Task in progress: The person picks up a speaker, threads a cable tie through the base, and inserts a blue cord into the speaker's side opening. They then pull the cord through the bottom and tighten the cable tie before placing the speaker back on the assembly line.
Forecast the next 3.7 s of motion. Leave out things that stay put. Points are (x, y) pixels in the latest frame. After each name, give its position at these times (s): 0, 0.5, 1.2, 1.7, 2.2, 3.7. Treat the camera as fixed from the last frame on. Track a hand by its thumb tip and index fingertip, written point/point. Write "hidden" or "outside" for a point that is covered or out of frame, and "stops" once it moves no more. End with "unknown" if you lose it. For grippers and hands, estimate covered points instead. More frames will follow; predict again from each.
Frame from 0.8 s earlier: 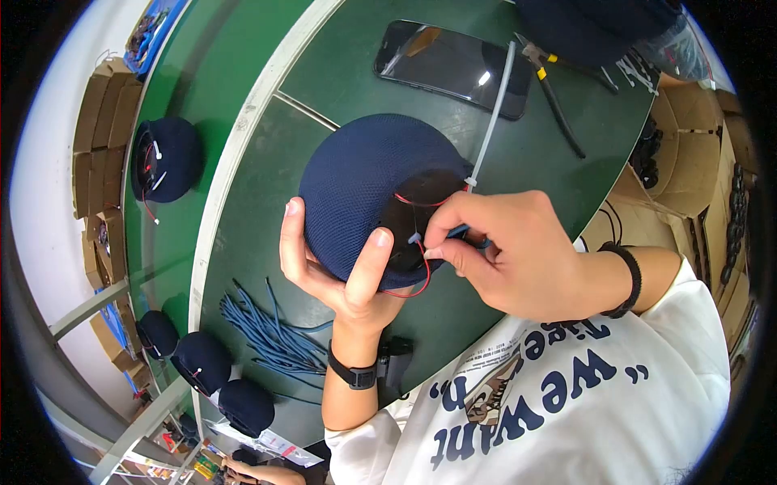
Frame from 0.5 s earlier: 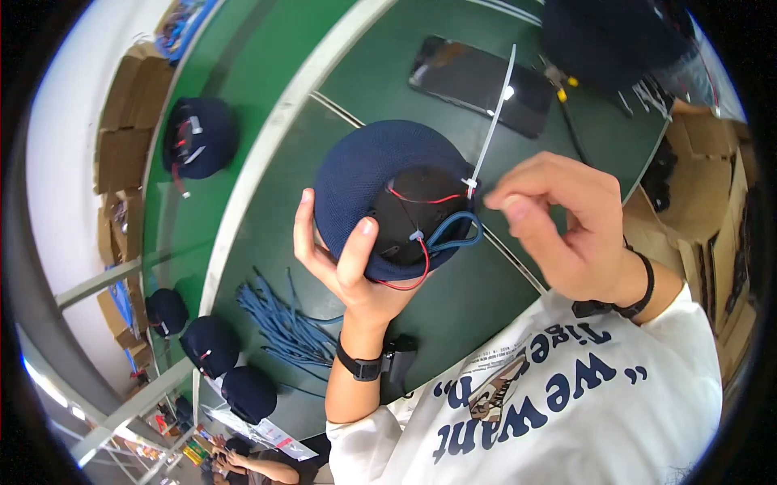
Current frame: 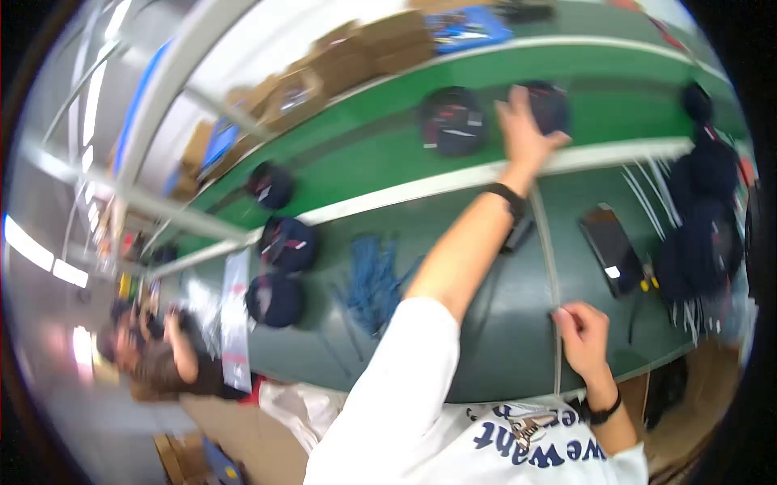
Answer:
navy fabric-covered round speaker: (541, 110) (563, 111) stops
navy fabric-covered round speaker: (453, 121) (463, 116) (498, 227) (508, 220) (508, 216) (509, 236)
left hand: (561, 140)/(518, 87) (484, 151)/(439, 106) (496, 285)/(496, 257) (500, 272)/(505, 266) (509, 272)/(517, 261) (482, 195)/(489, 189)
right hand: (561, 310)/(562, 315) (555, 310)/(553, 320) (538, 264)/(537, 255) (532, 278)/(535, 265) (528, 275)/(529, 266) (524, 202)/(517, 188)

